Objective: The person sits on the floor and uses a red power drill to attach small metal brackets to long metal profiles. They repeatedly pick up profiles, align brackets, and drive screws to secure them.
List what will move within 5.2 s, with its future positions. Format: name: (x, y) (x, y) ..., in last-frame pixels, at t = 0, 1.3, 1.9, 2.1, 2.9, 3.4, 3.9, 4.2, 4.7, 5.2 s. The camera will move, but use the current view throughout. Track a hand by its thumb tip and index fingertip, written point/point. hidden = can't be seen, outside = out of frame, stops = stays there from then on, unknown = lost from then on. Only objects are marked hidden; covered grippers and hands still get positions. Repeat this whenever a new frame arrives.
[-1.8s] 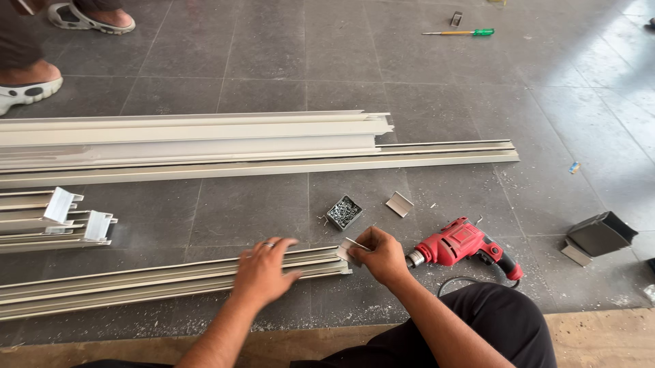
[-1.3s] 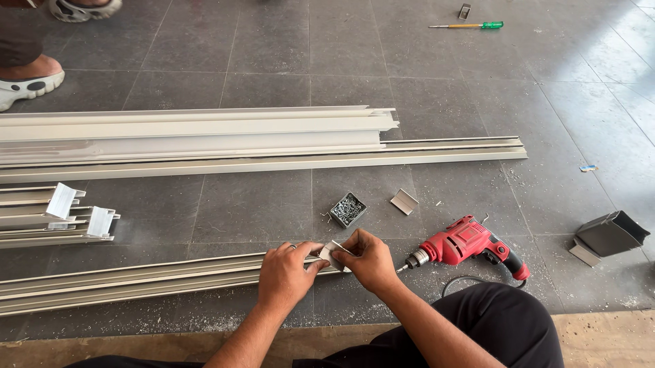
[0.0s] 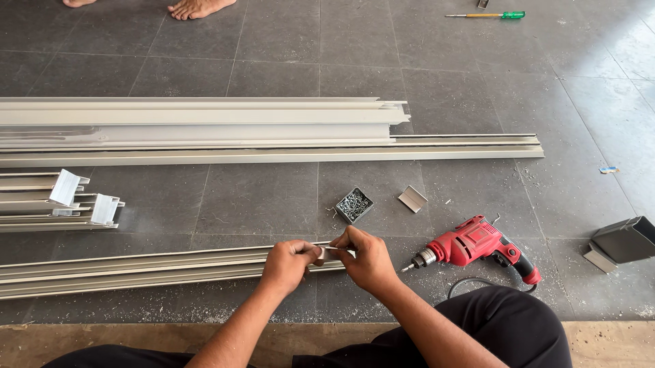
small metal angle bracket: (325, 254) (332, 267) (351, 282) (364, 280) (346, 273) (350, 261) (398, 197) (390, 214) (378, 241) (373, 247)
left hand: (318, 249)/(320, 255) (324, 261)/(314, 262) (340, 275)/(330, 272) (356, 264)/(340, 273) (340, 279)/(337, 278) (320, 251)/(327, 248) (306, 244)/(303, 230) (312, 254)/(303, 225) (307, 276)/(304, 235) (313, 275)/(306, 235)
right hand: (336, 251)/(343, 248) (336, 263)/(337, 258) (359, 277)/(357, 269) (371, 279)/(369, 269) (354, 272)/(354, 263) (355, 257)/(354, 253) (401, 205)/(396, 200) (397, 227)/(384, 218) (382, 239)/(388, 237) (369, 258)/(380, 258)

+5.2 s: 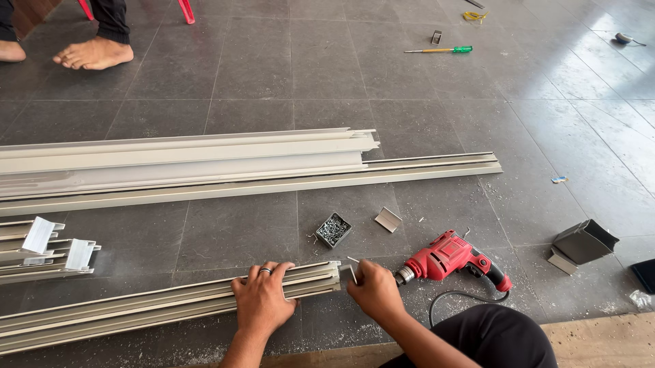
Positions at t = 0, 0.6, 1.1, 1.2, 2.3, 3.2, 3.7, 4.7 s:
small metal angle bracket: (354, 270) (350, 271) (343, 272) (343, 271) (340, 278) stops
left hand: (298, 305)/(288, 265) (301, 304)/(291, 262) (300, 305)/(291, 264) (301, 303)/(292, 264) (348, 296)/(335, 259) (348, 299)/(328, 259) (349, 296)/(331, 258) (343, 296)/(336, 256)
right hand: (351, 281)/(363, 280) (353, 273)/(360, 271) (342, 275)/(351, 276) (340, 275)/(348, 277) (353, 276)/(346, 271) stops

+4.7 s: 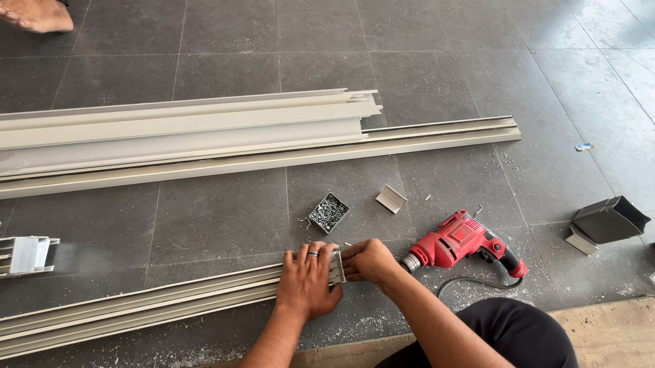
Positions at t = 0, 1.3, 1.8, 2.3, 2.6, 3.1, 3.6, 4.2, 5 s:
left hand: (337, 286)/(329, 242) (316, 247)/(316, 240) (318, 244)/(313, 247) (317, 253)/(319, 250) (318, 249)/(317, 247) (333, 286)/(320, 246) stops
right hand: (350, 262)/(338, 257) (354, 277)/(343, 272) (361, 274)/(346, 271) (340, 260)/(334, 254) (339, 212)/(336, 203) (329, 207)/(331, 207) (330, 214)/(336, 210) (329, 211)/(333, 210) (336, 201)/(336, 201)

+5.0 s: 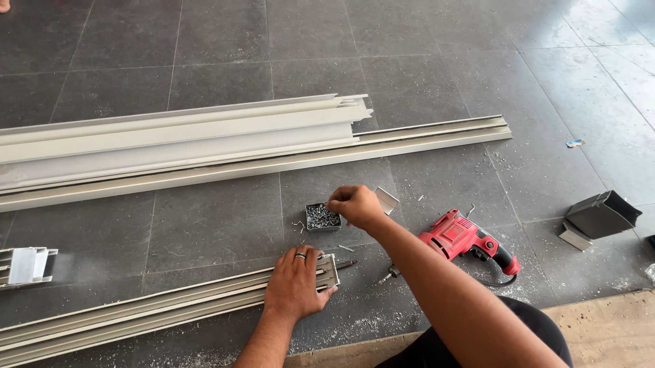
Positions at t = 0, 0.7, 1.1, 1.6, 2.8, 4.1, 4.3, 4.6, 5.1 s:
red power drill: (455, 237) (455, 237) (455, 237) (455, 237) (447, 241) (446, 212) (419, 234) (374, 247) (352, 243)
small screw: (326, 204) (356, 251) (374, 280) (379, 292) (371, 270) (335, 257) (324, 253) hidden hidden
right hand: (331, 206)/(331, 206) (350, 224)/(352, 225) (381, 286)/(376, 284) (384, 295)/(386, 295) (450, 207)/(465, 234) (457, 228)/(442, 192) (422, 253)/(403, 215) (376, 269)/(361, 231) (363, 266)/(351, 229)

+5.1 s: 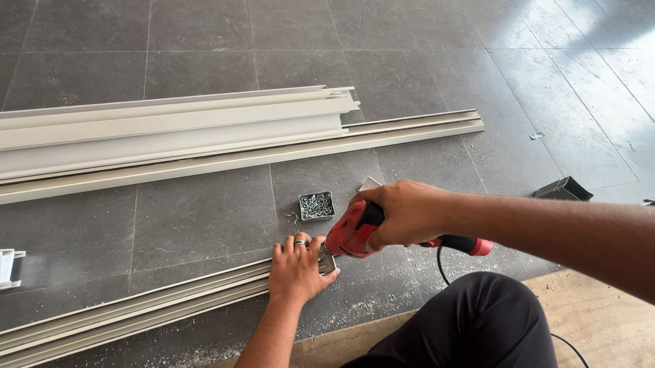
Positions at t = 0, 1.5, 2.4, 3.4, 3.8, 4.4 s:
red power drill: (363, 228) (343, 243) (343, 246) (345, 239) stops
right hand: (376, 250)/(357, 216) (368, 262)/(334, 234) (374, 257)/(328, 239) (378, 256)/(338, 222) (371, 262)/(341, 222) (353, 264)/(345, 222)

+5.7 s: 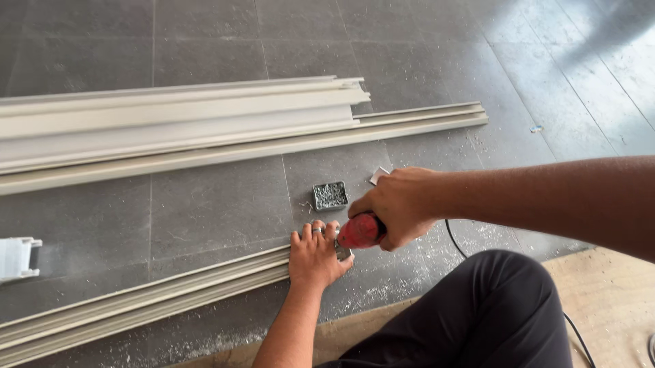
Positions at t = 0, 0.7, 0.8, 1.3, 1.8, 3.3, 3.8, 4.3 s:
red power drill: (363, 231) (429, 186) (430, 184) (429, 181) (427, 182) (406, 197) (442, 208) (397, 229)
small screw: hidden hidden hidden hidden (320, 185) (319, 163) (344, 226) hidden
left hand: (352, 259)/(332, 223) (349, 256)/(321, 230) (357, 259)/(324, 227) (322, 198)/(320, 189) (320, 182)/(317, 180) (366, 259)/(326, 221) (350, 258)/(317, 235) (347, 255)/(322, 232)
right hand: (392, 248)/(358, 219) (458, 187)/(428, 184) (461, 186)/(426, 178) (452, 178)/(421, 175) (449, 178)/(419, 175) (426, 199)/(405, 197) (454, 213)/(438, 188) (404, 247)/(386, 210)

